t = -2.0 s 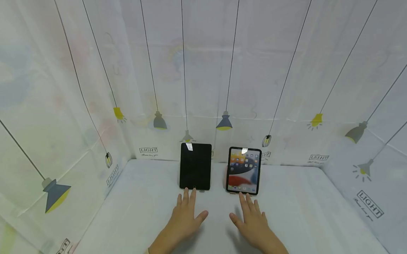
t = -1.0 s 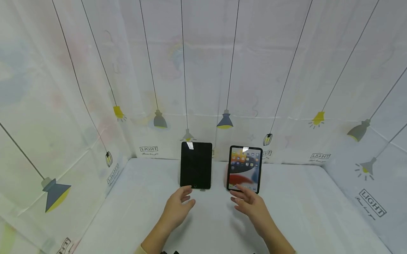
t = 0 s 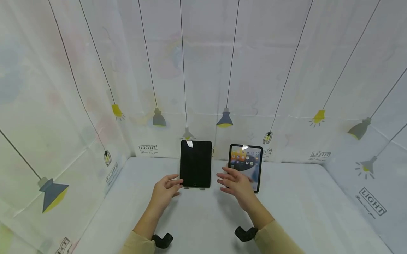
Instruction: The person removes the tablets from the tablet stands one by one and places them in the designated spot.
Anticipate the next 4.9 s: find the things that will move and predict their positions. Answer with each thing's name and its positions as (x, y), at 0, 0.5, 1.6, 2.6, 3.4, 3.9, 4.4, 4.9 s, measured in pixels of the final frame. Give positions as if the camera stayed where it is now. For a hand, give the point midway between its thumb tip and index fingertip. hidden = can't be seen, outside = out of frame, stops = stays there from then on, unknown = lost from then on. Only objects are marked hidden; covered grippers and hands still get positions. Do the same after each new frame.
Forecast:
left hand: (185, 179) (179, 171) (182, 152) (184, 148) (186, 150) stops
right hand: (226, 172) (224, 163) (222, 152) (219, 150) (216, 152) stops

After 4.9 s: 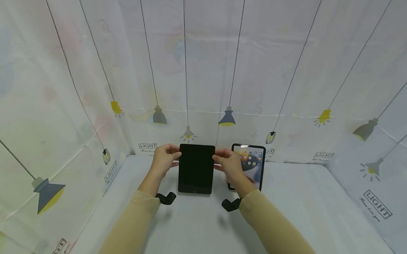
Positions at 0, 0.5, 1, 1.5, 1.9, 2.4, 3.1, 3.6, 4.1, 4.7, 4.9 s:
black tablet with dark screen: (196, 169) (196, 176) (194, 184) (194, 194) (192, 202) (192, 208) (191, 214) (191, 216) (191, 217) stops
left hand: (186, 151) (186, 156) (185, 162) (185, 171) (183, 179) (183, 184) (183, 190) (183, 191) (183, 193) stops
right hand: (218, 154) (217, 159) (217, 165) (216, 174) (215, 181) (214, 187) (214, 193) (214, 195) (214, 197) stops

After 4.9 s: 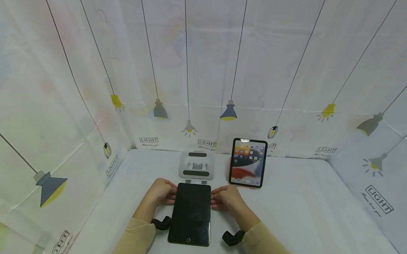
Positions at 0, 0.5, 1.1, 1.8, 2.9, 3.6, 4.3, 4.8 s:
left hand: (182, 189) (180, 188) (179, 187) (183, 181) (207, 174) (218, 165) (225, 156) (230, 152)
right hand: (217, 193) (218, 193) (219, 193) (222, 189) (251, 176) (269, 168) (277, 162) (278, 155)

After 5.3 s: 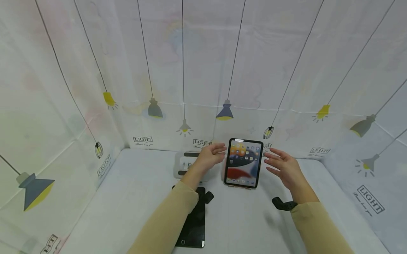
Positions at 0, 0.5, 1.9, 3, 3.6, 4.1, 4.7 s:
tablet with lit home screen: (244, 163) (244, 163) (245, 165) (247, 167) (246, 175) (246, 182) (245, 191)
left hand: (230, 150) (231, 148) (236, 149) (236, 149) (235, 155) (235, 160) (233, 168)
right hand: (272, 152) (270, 150) (267, 153) (269, 153) (268, 158) (267, 163) (265, 172)

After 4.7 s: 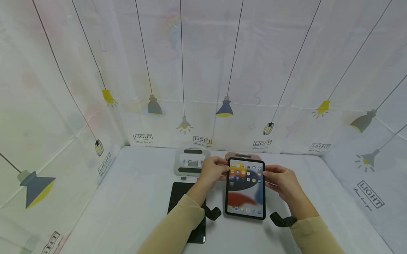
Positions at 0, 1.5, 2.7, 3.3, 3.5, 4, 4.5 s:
tablet with lit home screen: (245, 188) (243, 207) (243, 216) (243, 219) stops
left hand: (233, 165) (230, 182) (229, 191) (228, 194) (226, 194) (225, 192) (224, 190)
right hand: (265, 168) (262, 186) (262, 195) (263, 198) stops

